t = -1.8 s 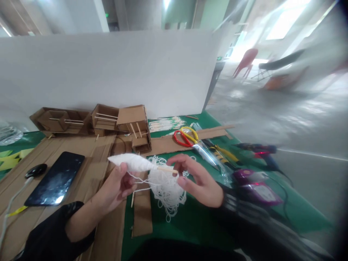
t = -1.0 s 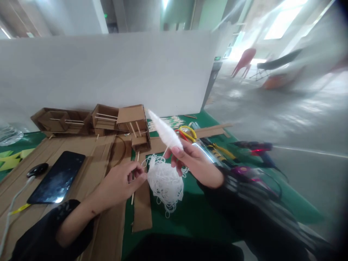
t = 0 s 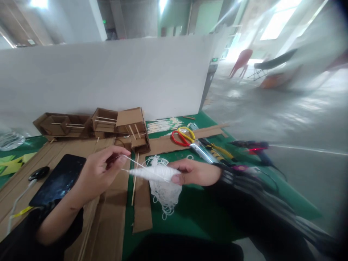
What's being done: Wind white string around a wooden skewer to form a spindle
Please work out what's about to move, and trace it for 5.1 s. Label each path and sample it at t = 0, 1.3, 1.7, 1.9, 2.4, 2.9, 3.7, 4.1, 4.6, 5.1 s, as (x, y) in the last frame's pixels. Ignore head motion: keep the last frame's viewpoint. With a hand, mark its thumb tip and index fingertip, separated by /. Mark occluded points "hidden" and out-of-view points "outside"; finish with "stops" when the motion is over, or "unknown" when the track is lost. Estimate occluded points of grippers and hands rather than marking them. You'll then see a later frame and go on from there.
white string-wound skewer spindle: (156, 173) hidden hidden (96, 155) (117, 165) (139, 163) (138, 163) (149, 180) (152, 182) (158, 185)
loose pile of white string: (166, 190) (168, 187) (166, 185) (166, 185) (165, 189) (179, 169) (175, 174) stops
right hand: (172, 180)/(169, 182) (166, 179)/(167, 182) (179, 148)/(179, 148) (169, 168)/(165, 162) (161, 169)/(158, 171) (189, 148)/(186, 149) (162, 187)/(161, 191) (178, 199)/(178, 204) (183, 200)/(183, 208) (190, 198)/(188, 201)

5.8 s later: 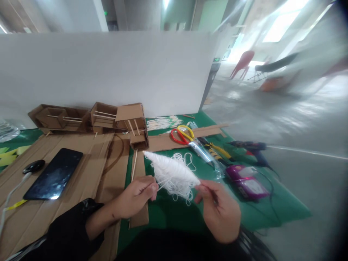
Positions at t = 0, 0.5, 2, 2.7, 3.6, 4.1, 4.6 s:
white string-wound skewer spindle: (172, 170) (160, 183) (151, 189) (158, 178) (149, 173) (144, 176) (148, 177)
loose pile of white string: (175, 183) (167, 190) (167, 188) (167, 188) (158, 192) (158, 188) (160, 188)
left hand: (157, 182)/(153, 201) (156, 186)/(158, 195) unknown
right hand: (201, 186)/(197, 184) (196, 191)/(191, 207) (188, 178)/(183, 175) (195, 174)/(191, 178) (160, 191)/(161, 172) (172, 189)/(158, 178) (168, 194)/(166, 196)

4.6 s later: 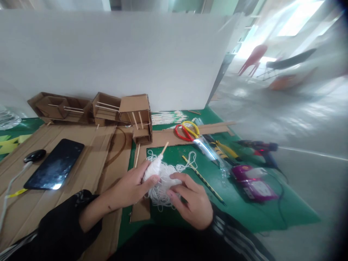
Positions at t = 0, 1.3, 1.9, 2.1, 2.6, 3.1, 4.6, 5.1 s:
white string-wound skewer spindle: (152, 173) (154, 176) (156, 176) (160, 178) (156, 176) (156, 177) (157, 180) (157, 184)
left hand: (158, 175)/(158, 172) (159, 179)/(158, 175) (160, 179)/(154, 175) (164, 184)/(158, 177) (160, 179)/(155, 177) (160, 178)/(156, 176) (160, 186)/(158, 180) (159, 184)/(161, 180)
right hand: (172, 191)/(169, 193) (166, 195)/(163, 175) (167, 195)/(162, 185) (166, 195)/(166, 189) (169, 196)/(164, 192) (168, 196)/(161, 188) (169, 205)/(165, 201) (175, 210)/(165, 204)

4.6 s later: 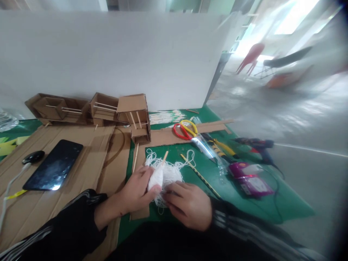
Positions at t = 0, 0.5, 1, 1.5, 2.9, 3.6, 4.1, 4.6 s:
loose pile of white string: (167, 181) (167, 181) (168, 183) (168, 185) (168, 185) (166, 186) (163, 187) (161, 189)
left hand: (159, 185)/(156, 179) (158, 183)/(159, 179) (161, 181)/(160, 177) (163, 181)/(160, 178) (159, 179)/(161, 175) (155, 177)/(160, 177) (156, 174)/(157, 181) (154, 172)/(158, 178)
right hand: (168, 203)/(164, 199) (173, 208)/(164, 202) (173, 199)/(173, 202) (174, 190)/(172, 192) (172, 191)/(174, 193) (173, 191)/(170, 192) (173, 197)/(166, 201) (165, 194)/(162, 190)

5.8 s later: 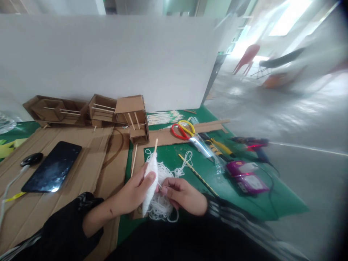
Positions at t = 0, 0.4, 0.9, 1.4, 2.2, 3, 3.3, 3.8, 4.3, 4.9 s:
white string-wound skewer spindle: (150, 181) (148, 179) (147, 165) (159, 150) (156, 168) (155, 165) (153, 163) (158, 166) (162, 168) (174, 182)
loose pile of white string: (161, 196) (160, 193) (158, 191) (159, 195) (163, 197) (163, 197) (163, 197) (163, 197) (163, 197) (169, 194)
left hand: (154, 171)/(158, 178) (150, 166)/(155, 182) (145, 153)/(155, 171) (160, 142)/(164, 151) (158, 154)/(163, 165) (150, 151)/(160, 163) (150, 153)/(158, 160) (158, 159)/(161, 160) (168, 185)/(167, 167) (138, 150)/(139, 148)
right hand: (161, 187)/(164, 195) (159, 207)/(166, 202) (157, 198)/(156, 200) (161, 189)/(162, 189) (166, 179)/(168, 178) (163, 195)/(161, 183) (168, 191)/(160, 173) (164, 188)/(165, 161) (172, 187)/(171, 167) (192, 195)/(184, 186)

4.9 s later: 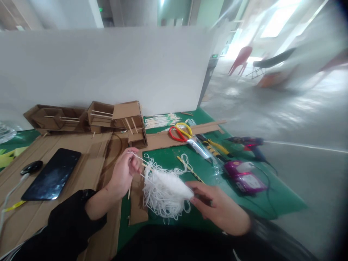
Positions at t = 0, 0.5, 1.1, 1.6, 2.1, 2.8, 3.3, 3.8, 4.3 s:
white string-wound skewer spindle: (172, 184) (173, 179) (168, 182) (160, 158) (157, 158) (158, 160) (161, 160) (161, 164) (155, 165)
loose pile of white string: (165, 196) (174, 200) (174, 200) (174, 200) (174, 200) (174, 200) (162, 187) (164, 193) (170, 193)
left hand: (136, 154)/(136, 152) (163, 188)/(166, 164) (166, 193)/(169, 184) (152, 166)/(166, 166) (161, 165)/(158, 183) (162, 167)/(157, 186) (161, 166)/(161, 170) (166, 171)/(169, 175) (168, 173)/(171, 185)
right hand: (190, 197)/(182, 188) (188, 192)/(181, 182) (190, 170)/(176, 163) (194, 160)/(188, 158) (188, 163)/(187, 158) (190, 167)/(188, 164) (197, 167)/(191, 167) (198, 169)/(195, 172) (191, 174)/(189, 184)

